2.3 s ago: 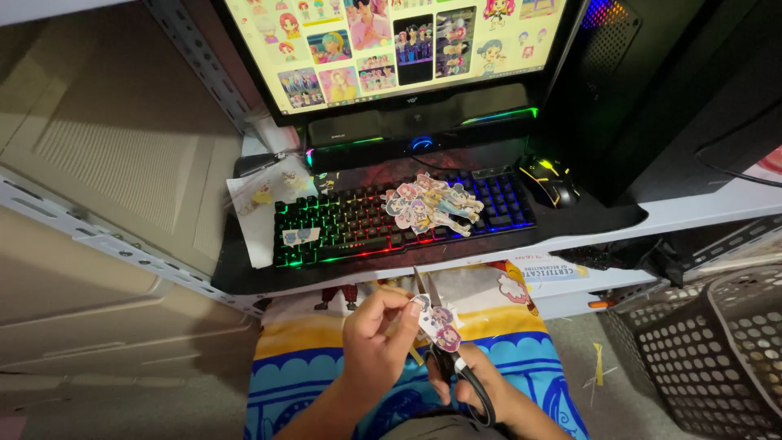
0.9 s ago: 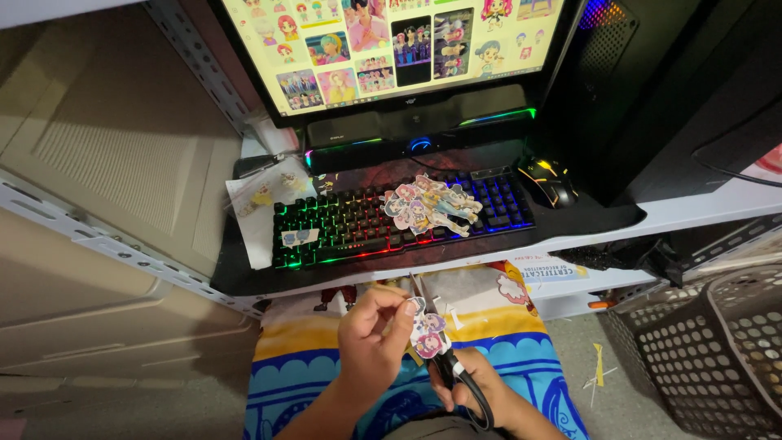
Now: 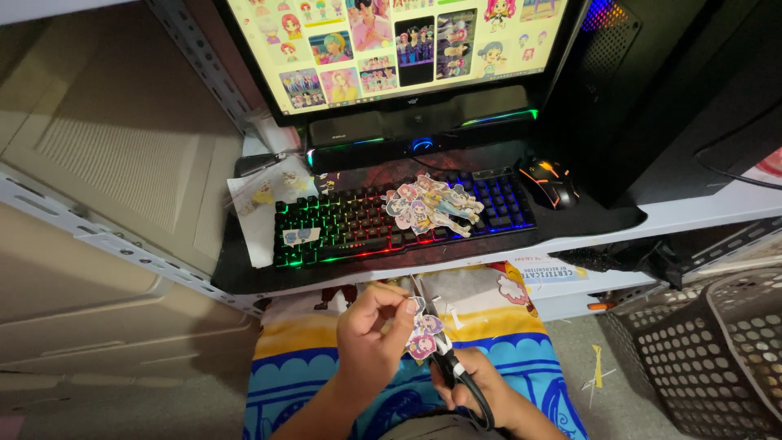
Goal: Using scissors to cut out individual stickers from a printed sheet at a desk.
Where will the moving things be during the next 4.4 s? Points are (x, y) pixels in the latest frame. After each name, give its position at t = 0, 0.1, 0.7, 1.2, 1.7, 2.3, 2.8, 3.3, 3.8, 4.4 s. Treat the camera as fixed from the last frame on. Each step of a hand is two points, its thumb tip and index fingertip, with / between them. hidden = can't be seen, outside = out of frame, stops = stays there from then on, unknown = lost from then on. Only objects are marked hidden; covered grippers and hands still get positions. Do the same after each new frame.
black-handled scissors: (444, 350) (444, 350) (443, 351) (452, 338) (436, 345) (448, 319) (478, 282) (445, 323) (423, 346) (427, 336)
paper strip of cartoon girl stickers: (423, 330) (422, 330) (420, 331) (422, 321) (403, 329) (414, 310) (419, 332) (388, 280) (401, 274) (412, 273)
left hand: (411, 305)/(407, 313) (410, 304)/(406, 312) (409, 305)/(410, 311) (402, 305)/(406, 301) (385, 309)/(408, 303) (392, 310)/(397, 290) (396, 330)/(393, 324) (370, 285)/(367, 282) (378, 290)/(384, 272) (389, 296)/(393, 276)
right hand: (457, 388)/(450, 402) (456, 390)/(450, 400) (456, 392)/(450, 403) (464, 385)/(440, 390) (458, 384)/(425, 397) (442, 377)/(423, 360) (422, 339)/(431, 329) (448, 373)/(422, 348) (431, 392)/(402, 372) (438, 382)/(409, 378)

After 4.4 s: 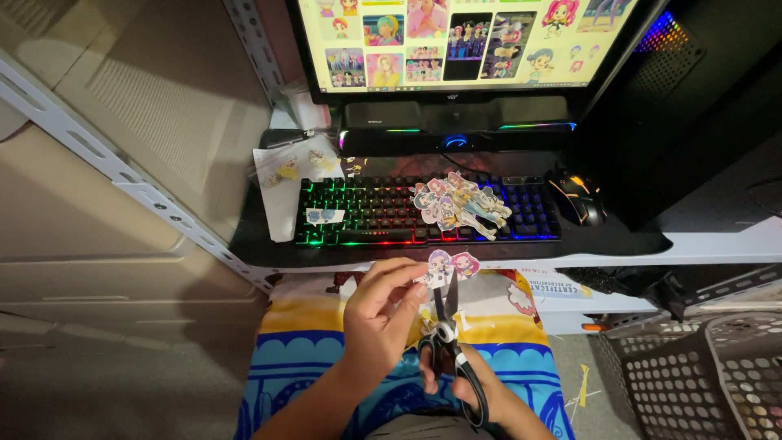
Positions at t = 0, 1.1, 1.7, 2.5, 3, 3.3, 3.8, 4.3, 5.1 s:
paper strip of cartoon girl stickers: (446, 269) (445, 270) (443, 272) (450, 278) (450, 281) (451, 280) (453, 282) (453, 285) (451, 294)
left hand: (420, 288)/(426, 269) (428, 297)/(430, 280) (430, 303)/(428, 286) (421, 293)/(424, 281) (420, 295)/(427, 281) (422, 294)/(429, 280) (426, 298)/(433, 286) (424, 297)/(426, 282) (423, 292)/(420, 280)
right hand: (459, 380)/(421, 372) (456, 377)/(424, 382) (455, 381)/(421, 385) (455, 379)/(426, 386) (455, 379)/(432, 387) stops

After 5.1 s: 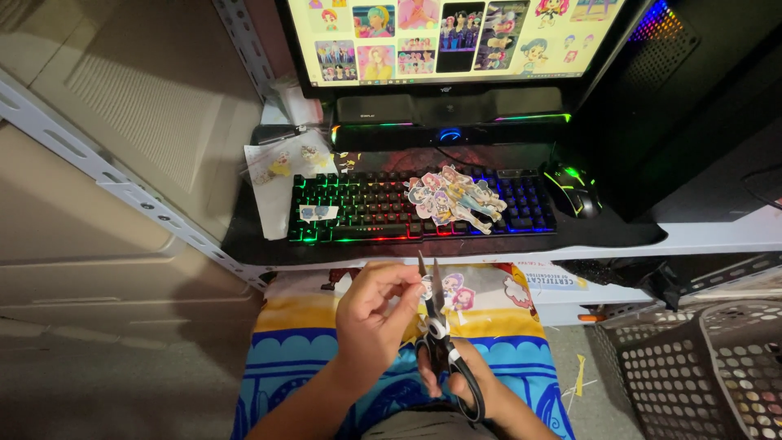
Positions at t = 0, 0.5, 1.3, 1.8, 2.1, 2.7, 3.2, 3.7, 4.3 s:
paper strip of cartoon girl stickers: (447, 290) (449, 287) (451, 279) (445, 273) (443, 273) (439, 282) stops
left hand: (418, 288)/(416, 275) (420, 290)/(415, 270) (425, 296)/(430, 283) (425, 296)/(429, 290) (426, 298)/(429, 291) (427, 286)/(423, 287) (426, 291)/(423, 291) (428, 292)/(424, 294) (427, 293)/(421, 276)

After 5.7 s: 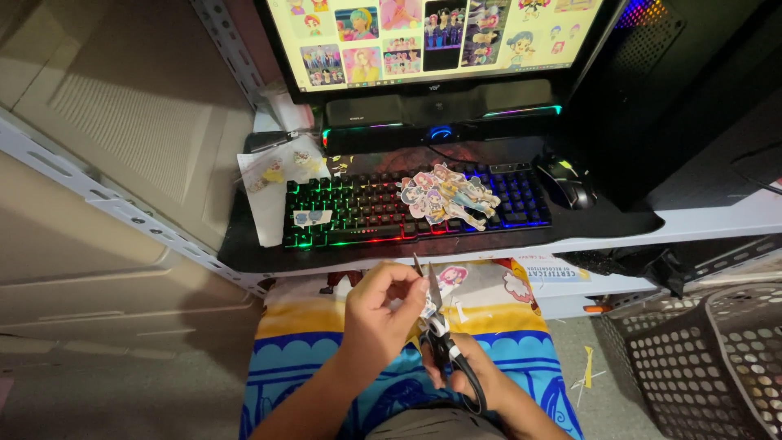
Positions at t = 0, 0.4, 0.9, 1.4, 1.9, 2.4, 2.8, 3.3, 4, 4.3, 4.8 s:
left hand: (422, 283)/(418, 289) (423, 292)/(421, 295) (421, 298)/(417, 304) (422, 289)/(417, 290) (417, 292)/(412, 298) (419, 292)/(415, 296) (422, 298)/(418, 304) (429, 305)/(416, 322) (434, 304)/(417, 327) (434, 305)/(418, 327) (413, 289)/(406, 303)
right hand: (457, 376)/(437, 377) (467, 381)/(430, 378) (468, 378)/(429, 376) (465, 379)/(433, 381) (465, 378)/(434, 382) stops

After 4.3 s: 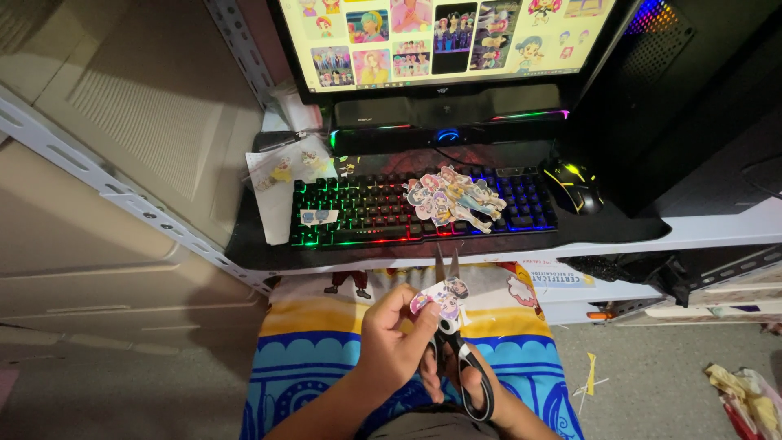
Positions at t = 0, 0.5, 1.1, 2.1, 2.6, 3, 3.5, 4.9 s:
left hand: (439, 306)/(423, 328) (418, 290)/(410, 304) (426, 288)/(417, 290) (424, 288)/(420, 282) (433, 297)/(433, 274) (431, 299)/(426, 265) (432, 297)/(436, 272) (432, 290)/(435, 282)
right hand: (477, 374)/(431, 372) (471, 374)/(433, 375) (471, 380)/(444, 380) (467, 383)/(443, 381) (464, 379)/(436, 383) (460, 378)/(434, 386) (468, 376)/(439, 381) (472, 380)/(452, 386)

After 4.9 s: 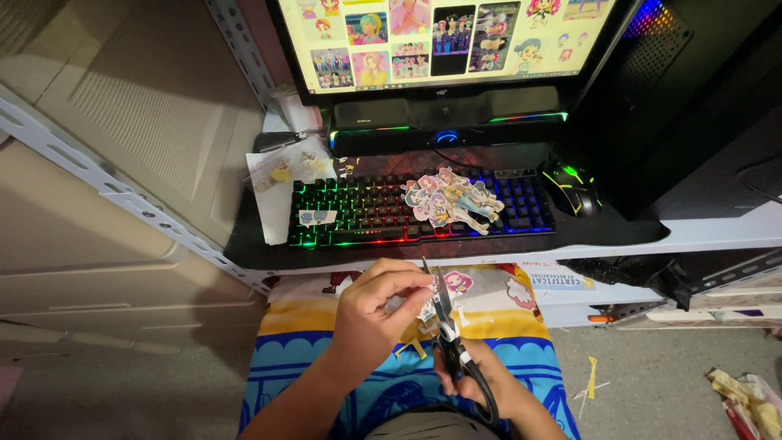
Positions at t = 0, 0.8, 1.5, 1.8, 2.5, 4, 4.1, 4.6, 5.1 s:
left hand: (427, 290)/(430, 282) (430, 291)/(431, 283) (432, 291)/(433, 286) (434, 294)/(434, 288) (439, 301)/(430, 300) (443, 306)/(434, 308) (441, 304)/(432, 306) (430, 299)/(418, 296) (437, 305)/(426, 304)
right hand: (466, 381)/(447, 386) (468, 385)/(444, 383) (471, 384)/(448, 387) (471, 385)/(446, 384) (482, 378)/(438, 376) (476, 370)/(434, 369) stops

